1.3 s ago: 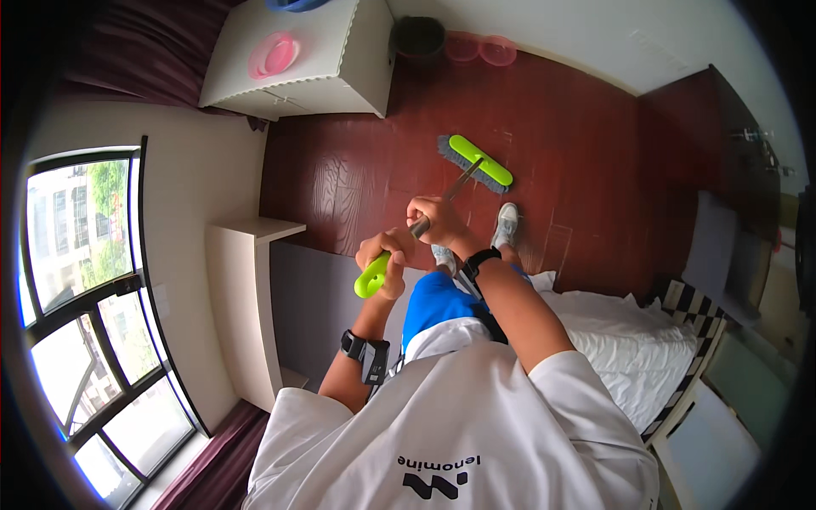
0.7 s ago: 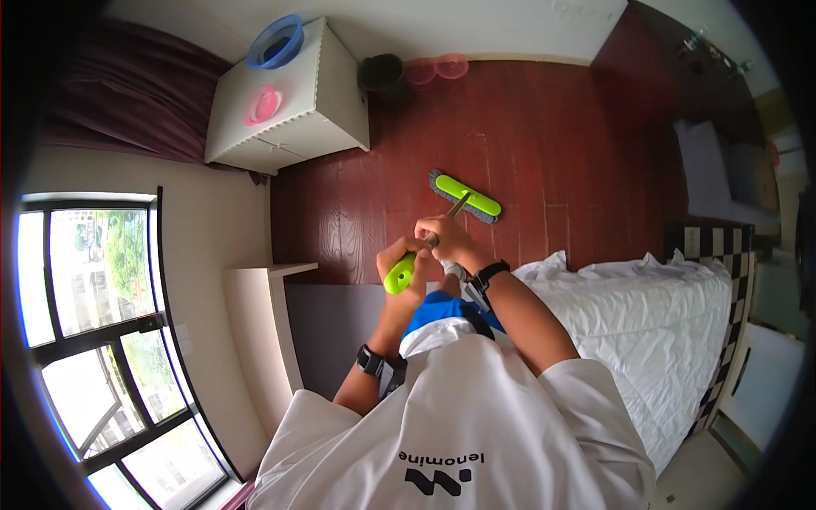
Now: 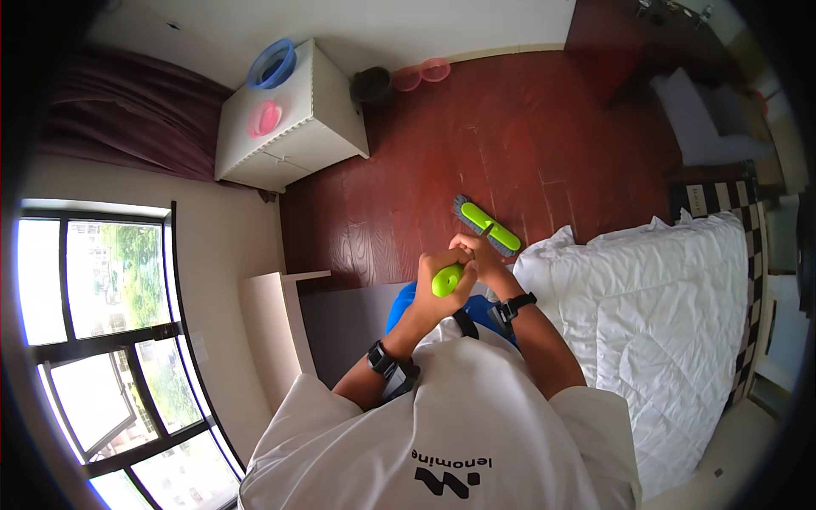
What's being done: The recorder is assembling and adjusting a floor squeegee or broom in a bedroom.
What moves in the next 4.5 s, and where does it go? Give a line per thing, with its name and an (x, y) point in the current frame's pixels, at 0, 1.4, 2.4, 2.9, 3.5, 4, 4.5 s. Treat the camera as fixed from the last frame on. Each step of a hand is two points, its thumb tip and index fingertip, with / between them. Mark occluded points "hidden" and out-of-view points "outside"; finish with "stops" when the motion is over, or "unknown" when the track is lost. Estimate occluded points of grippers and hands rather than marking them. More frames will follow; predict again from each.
lime green broom with gray bristles: (490, 226) (374, 258) (356, 228) (258, 241) (382, 184) (485, 209) (481, 169)
left hand: (467, 265)/(470, 270) (323, 304)/(328, 306) (286, 269)/(286, 275) (216, 270)/(218, 278) (301, 223)/(301, 226) (396, 207)/(398, 210) (417, 158)/(412, 161)
right hand: (455, 257)/(454, 253) (355, 303)/(359, 296) (327, 259)/(326, 258) (249, 276)/(252, 274) (340, 222)/(344, 222) (423, 216)/(425, 215) (437, 178)/(441, 175)

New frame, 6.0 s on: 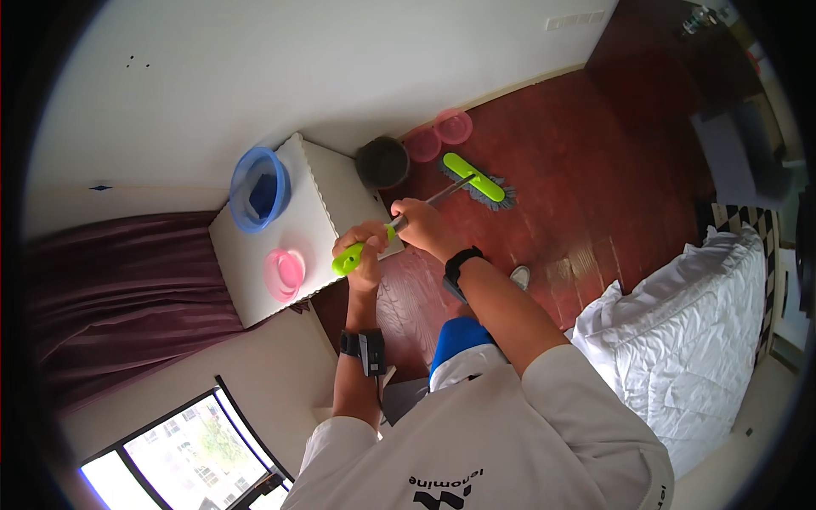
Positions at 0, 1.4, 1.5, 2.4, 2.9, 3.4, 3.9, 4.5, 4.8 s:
lime green broom with gray bristles: (473, 177) (542, 243) (553, 249) (651, 341) (647, 219) (615, 88) (719, 196) (760, 217) (767, 195)
left hand: (371, 237)/(371, 245) (396, 254)/(397, 263) (413, 254)/(413, 263) (648, 327)/(639, 328) (628, 179)/(611, 185) (590, 61)/(570, 69) (728, 158)/(719, 156) (771, 232)/(770, 226) (781, 212)/(780, 207)
right hand: (396, 219)/(399, 216) (431, 253)/(428, 251) (441, 253)/(439, 251) (608, 300)/(617, 294) (577, 187)/(584, 181) (533, 94)/(529, 88) (662, 158)/(661, 155) (736, 212)/(737, 211) (756, 202)/(758, 203)

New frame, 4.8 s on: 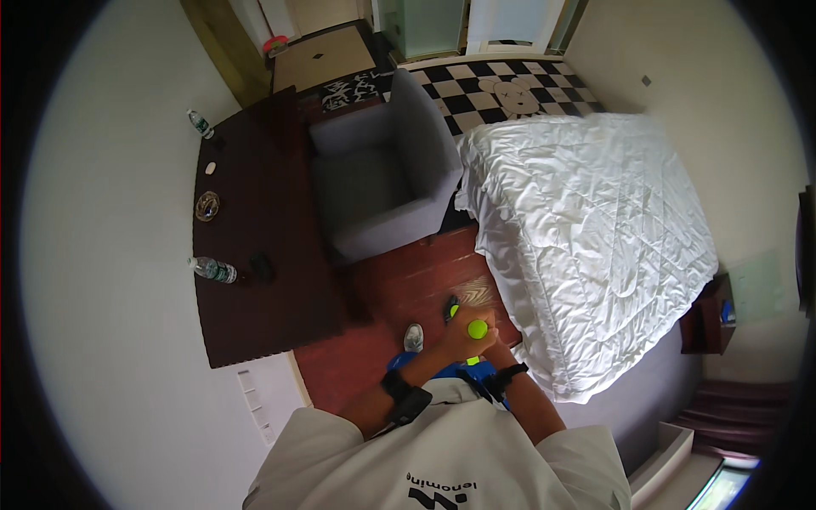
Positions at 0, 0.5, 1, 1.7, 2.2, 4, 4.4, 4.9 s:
lime green broom with gray bristles: (464, 331) (474, 218) (522, 150) (471, 43) (445, 6) (531, 22) (550, 23) (561, 26)
left hand: (496, 334)/(488, 335) (527, 301)/(520, 295) (606, 194)/(591, 192) (582, 74)/(562, 78) (526, 26)/(512, 29) outside/(511, 9) outside/(542, 8) (581, 15)/(579, 25)
right hand: (469, 335)/(469, 326) (482, 272)/(484, 264) (532, 194)/(534, 183) (507, 87)/(505, 86) (470, 43)/(471, 44) (510, 33)/(512, 35) (531, 33)/(535, 35) (559, 38)/(563, 40)

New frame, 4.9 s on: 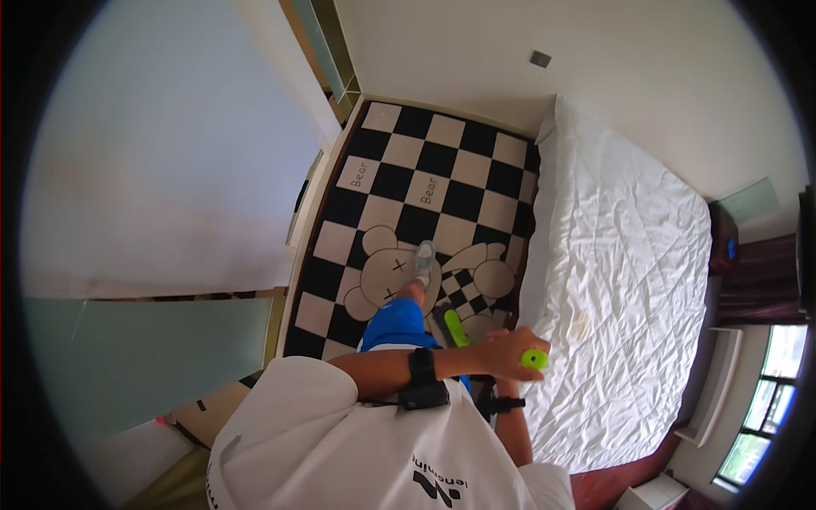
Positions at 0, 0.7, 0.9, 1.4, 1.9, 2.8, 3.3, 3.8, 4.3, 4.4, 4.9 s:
lime green broom with gray bristles: (460, 337) (456, 124) (443, 83) (449, 93) (447, 151) (433, 487) outside (381, 505) outside outside outside
left hand: (542, 380)/(531, 358) (568, 118)/(554, 123) (524, 81)/(514, 84) (501, 99)/(500, 100) (470, 104)/(468, 107) (388, 391)/(381, 396) (313, 494)/(323, 498) outside outside outside outside
right hand: (474, 350)/(482, 341) (504, 166)/(509, 163) (482, 122)/(485, 116) (474, 128)/(472, 127) (436, 150)/(433, 149) (392, 424)/(388, 426) (358, 477)/(354, 484) (379, 500)/(378, 507) outside outside outside

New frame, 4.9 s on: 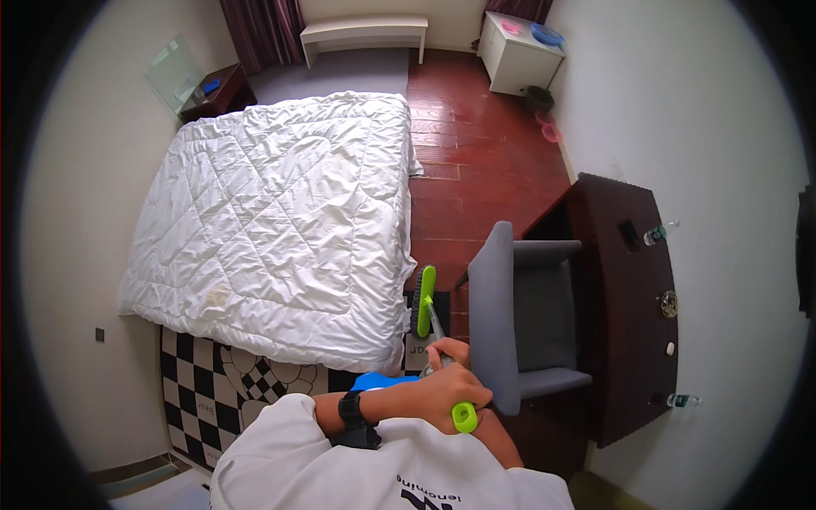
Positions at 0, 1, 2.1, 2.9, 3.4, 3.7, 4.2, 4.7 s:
lime green broom with gray bristles: (426, 301) (473, 159) (467, 152) (532, 127) (521, 135) (504, 123) (457, 82) (505, 103)
left hand: (481, 418)/(463, 412) (510, 207)/(504, 201) (406, 140)/(404, 145) (526, 94)/(522, 102) (545, 102)/(538, 107) (511, 85)/(503, 94) (430, 53)/(422, 64) (443, 66)/(438, 72)
right hand: (431, 357)/(438, 353) (472, 200)/(478, 199) (407, 174)/(410, 173) (499, 128)/(501, 127) (512, 140)/(514, 140) (487, 124)/(490, 129) (413, 99)/(414, 100) (435, 110)/(437, 112)

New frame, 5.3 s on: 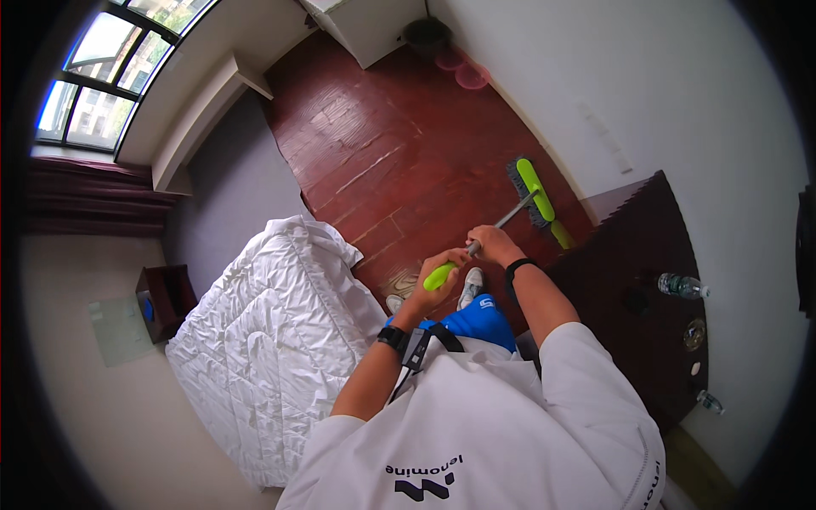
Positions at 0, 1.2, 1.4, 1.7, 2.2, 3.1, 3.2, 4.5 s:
lime green broom with gray bristles: (534, 191) (337, 291) (326, 290) (390, 228) (555, 163) (355, 221) (342, 226) (491, 114)
left hand: (457, 271)/(460, 268) (232, 405)/(242, 409) (234, 421)/(243, 424) (274, 367)/(283, 369) (470, 229)/(476, 232) (242, 318)/(257, 323) (234, 325)/(249, 330) (423, 159)/(428, 164)
right hand: (470, 246)/(473, 244) (299, 370)/(297, 369) (296, 379)/(293, 379) (339, 324)/(336, 324) (496, 224)/(492, 221) (320, 291)/(316, 290) (310, 297)/(307, 297) (461, 167)/(455, 162)

